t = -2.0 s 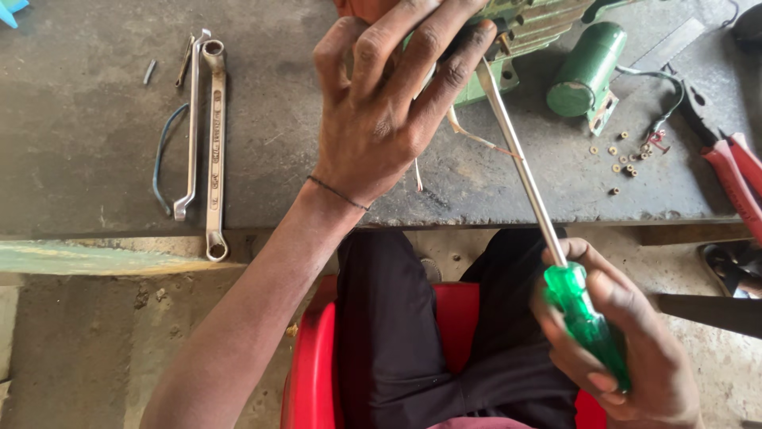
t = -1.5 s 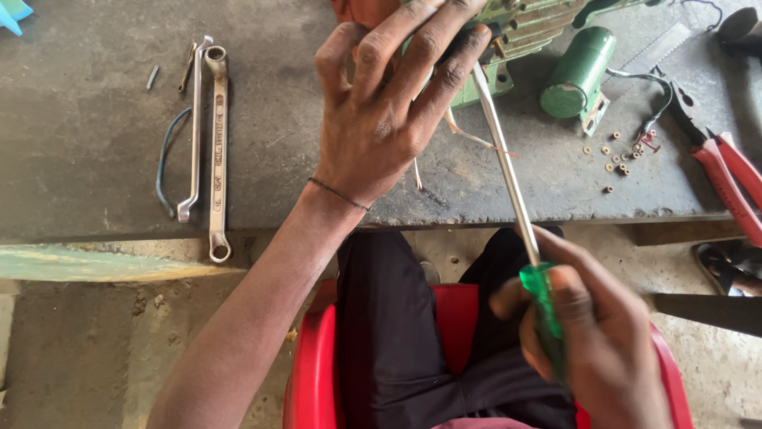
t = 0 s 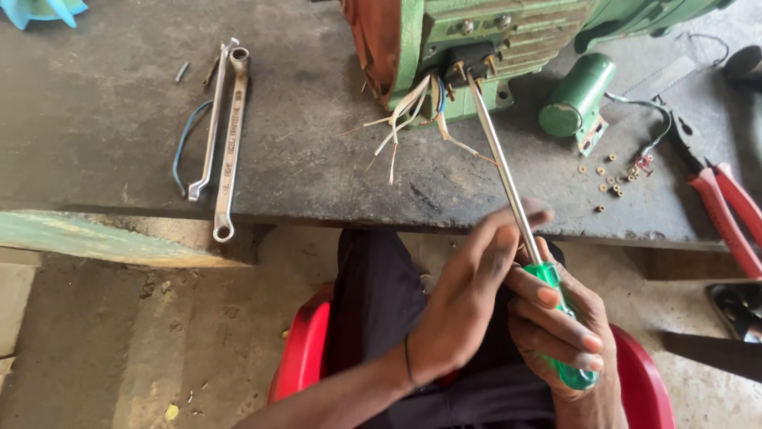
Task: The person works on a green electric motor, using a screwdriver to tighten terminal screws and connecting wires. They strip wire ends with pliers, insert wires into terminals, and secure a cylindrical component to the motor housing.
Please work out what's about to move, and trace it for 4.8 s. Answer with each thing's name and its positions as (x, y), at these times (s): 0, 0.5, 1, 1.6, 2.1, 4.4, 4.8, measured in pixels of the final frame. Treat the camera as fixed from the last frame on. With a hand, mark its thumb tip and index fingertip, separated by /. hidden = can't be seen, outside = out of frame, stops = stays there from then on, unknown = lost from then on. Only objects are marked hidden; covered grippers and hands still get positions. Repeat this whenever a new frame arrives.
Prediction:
green-handled screwdriver: (531, 248) (518, 252) (521, 208) (527, 205) (522, 215) (510, 229) (515, 222)
left hand: (503, 244)/(523, 211) (510, 213)/(547, 226) (505, 166)/(544, 173) (511, 164)/(538, 166) (514, 174)/(535, 167) unknown
right hand: (549, 246)/(529, 254) (551, 298)/(569, 262) (588, 239)/(516, 215) (574, 237)/(526, 209) (555, 255)/(553, 216) (527, 272)/(523, 262) (519, 268)/(534, 226)

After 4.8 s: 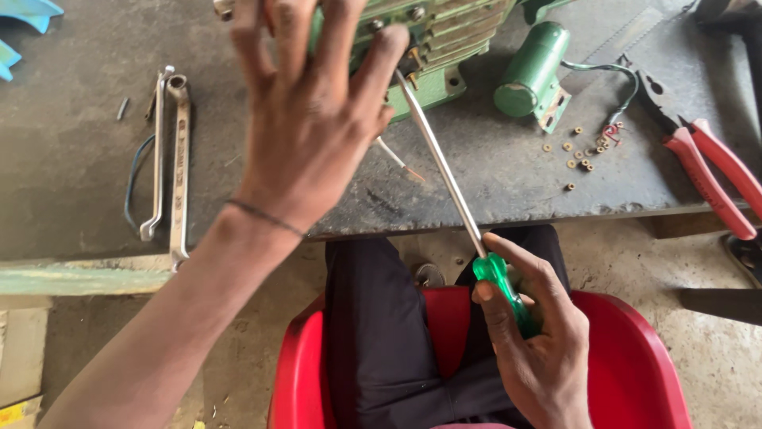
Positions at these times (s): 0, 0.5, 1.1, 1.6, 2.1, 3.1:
green-handled screwdriver: (474, 236) (473, 239) (481, 246) (498, 262) (488, 261) (547, 267)
left hand: (372, 97)/(373, 53) (372, 89)/(396, 54) (386, 86)/(398, 61) (397, 88)/(408, 71) (393, 91)/(402, 69) (381, 93)/(373, 64)
right hand: (481, 286)/(495, 238) (479, 290)/(493, 238) (488, 302)/(501, 250) (531, 314)/(516, 266) (525, 304)/(499, 257) (561, 322)/(558, 266)

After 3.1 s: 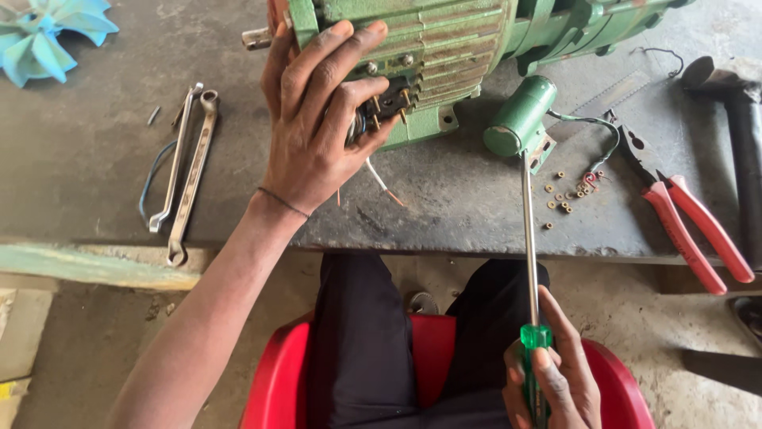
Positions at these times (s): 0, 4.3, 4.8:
green-handled screwdriver: (532, 298) (674, 272) outside
right hand: (540, 352)/(543, 298) (667, 310)/(662, 286) outside

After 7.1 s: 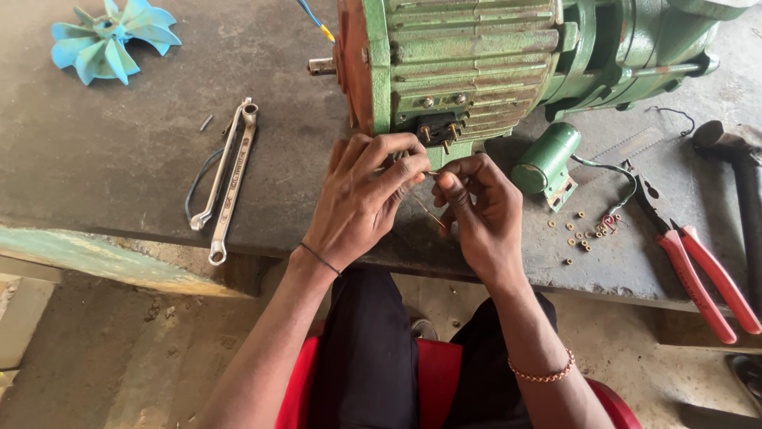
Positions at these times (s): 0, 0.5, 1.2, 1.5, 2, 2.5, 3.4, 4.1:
white and blue motor lead wires: (423, 181) (420, 181) (415, 173) (421, 174) (419, 184) (417, 177) (419, 175) (408, 164)
left hand: (420, 177)/(425, 162) (406, 179)/(427, 164) (411, 166)/(406, 158) (418, 173)/(416, 159) (405, 176)/(423, 169) (398, 174)/(419, 166) (404, 171)/(418, 160) (417, 182)/(408, 179)
right hand: (443, 180)/(440, 179) (440, 183)/(431, 188) (429, 190)/(441, 158) (439, 177)/(436, 170) (436, 186)/(436, 190) (444, 188)/(449, 181) (443, 191)/(439, 204) (468, 174)/(452, 179)

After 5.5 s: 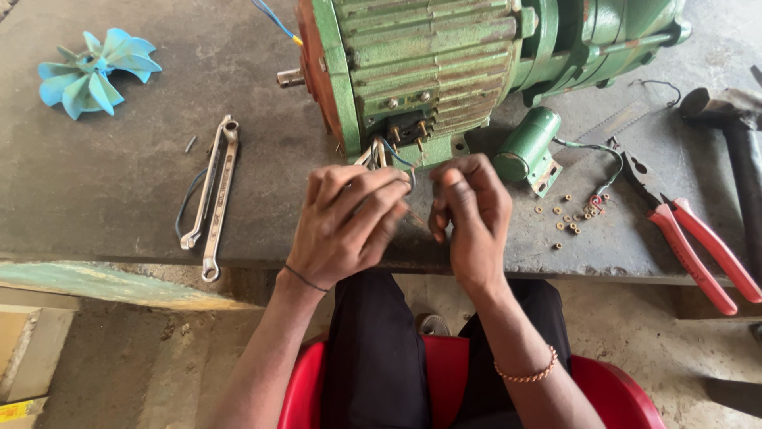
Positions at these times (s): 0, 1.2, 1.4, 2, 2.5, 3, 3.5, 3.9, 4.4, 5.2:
white and blue motor lead wires: (388, 162) (399, 184) (399, 183) (394, 166) (383, 168) (387, 165) stops
left hand: (401, 199)/(399, 185) (399, 196)/(401, 179) (402, 200)/(403, 186) (407, 203)/(400, 193) (381, 196)/(378, 193) (396, 209)/(402, 202) (394, 211)/(402, 208) (384, 190)/(384, 188) (407, 197)/(422, 162) (398, 185)/(400, 171)
right hand: (451, 174)/(434, 180) (420, 192)/(421, 183) (442, 172)/(418, 188) (416, 195)/(420, 186) (401, 211)/(396, 181) (424, 188)/(411, 191) (426, 177)/(417, 184) (424, 179)/(413, 188) (425, 192)/(418, 182) (429, 173)/(416, 197)

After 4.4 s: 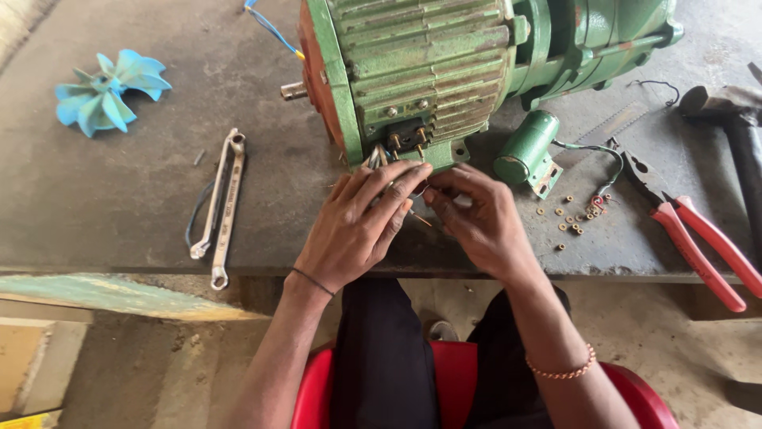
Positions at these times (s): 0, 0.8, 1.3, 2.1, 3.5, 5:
white and blue motor lead wires: (395, 172) (393, 176) (388, 176) (390, 174) (414, 168) (364, 179)
left hand: (409, 202)/(423, 167) (401, 191)/(402, 177) (394, 196)/(394, 185) (334, 198)/(340, 189) (293, 154)/(289, 145) (320, 196)/(331, 190)
right hand: (427, 196)/(420, 187) (430, 178)/(419, 202) (415, 205)/(425, 179) (424, 195)/(424, 188) (462, 173)/(466, 188) (626, 134)/(604, 105)

